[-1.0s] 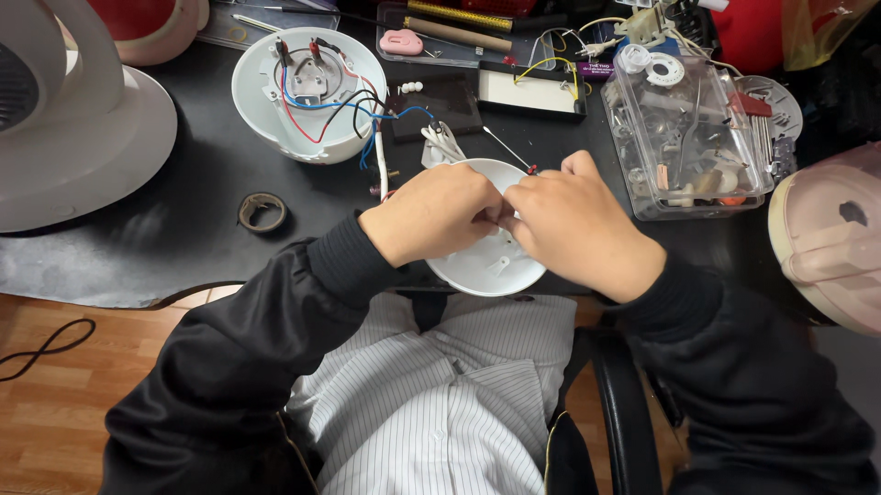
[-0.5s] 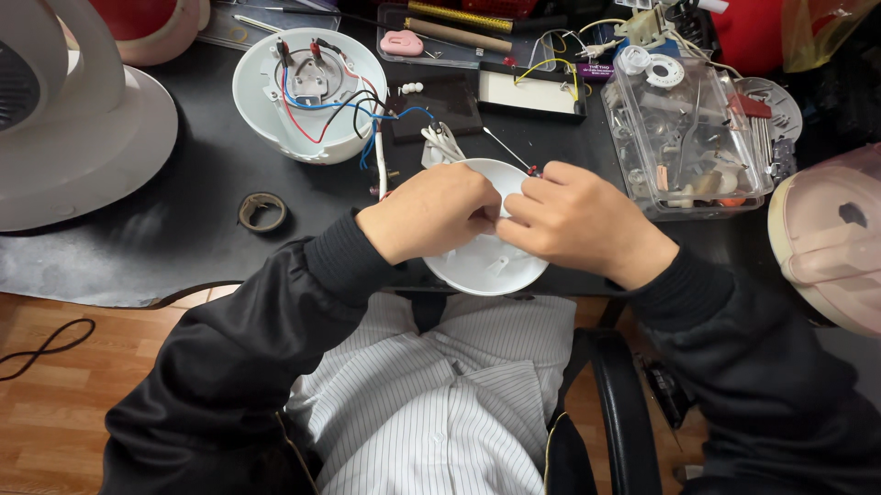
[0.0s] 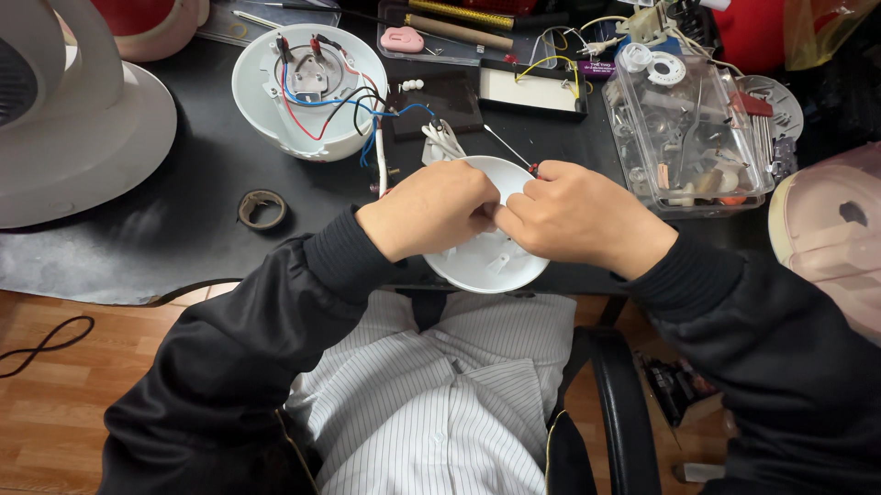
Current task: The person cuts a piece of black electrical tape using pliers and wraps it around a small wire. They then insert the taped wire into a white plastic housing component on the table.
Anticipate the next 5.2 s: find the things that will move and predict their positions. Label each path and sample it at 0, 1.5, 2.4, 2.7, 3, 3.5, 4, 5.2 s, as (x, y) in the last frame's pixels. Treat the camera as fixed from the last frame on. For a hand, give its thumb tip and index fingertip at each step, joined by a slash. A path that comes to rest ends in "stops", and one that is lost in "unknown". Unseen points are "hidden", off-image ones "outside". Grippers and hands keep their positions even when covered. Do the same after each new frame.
left hand: (486, 222)/(485, 217) (485, 222)/(484, 216) (482, 225)/(486, 223) (482, 224)/(486, 221) (483, 222)/(486, 219) (482, 221)/(485, 216) (482, 219)/(487, 209) (428, 293)/(414, 282)
right hand: (518, 203)/(531, 223) (502, 212)/(525, 217) (518, 225)/(519, 213) (507, 198)/(532, 213) (512, 196)/(533, 221) (505, 199)/(531, 215) (500, 209)/(528, 215) (489, 208)/(518, 212)

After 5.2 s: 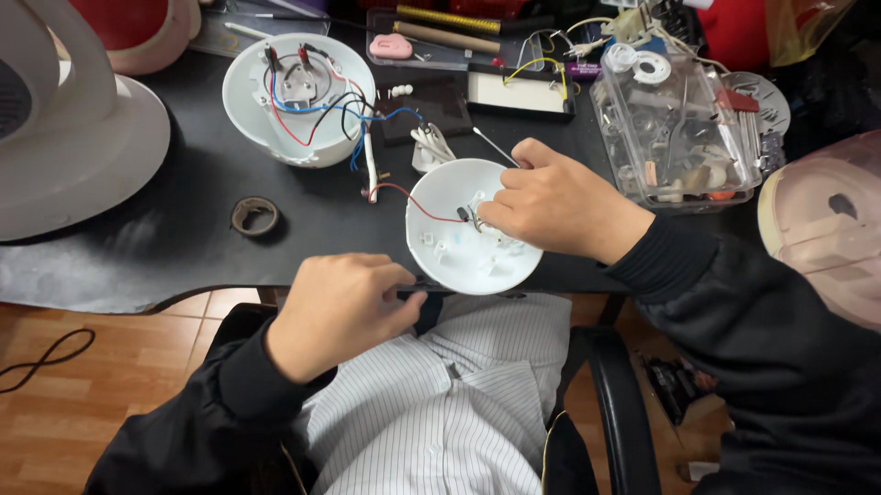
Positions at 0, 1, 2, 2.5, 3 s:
small metal screw: hidden (428, 282) (427, 281) (410, 272) (391, 263)
left hand: (422, 294)/(408, 285) (419, 291)/(418, 273) (430, 285)/(419, 284) (420, 282)/(413, 290) (403, 274)/(396, 279)

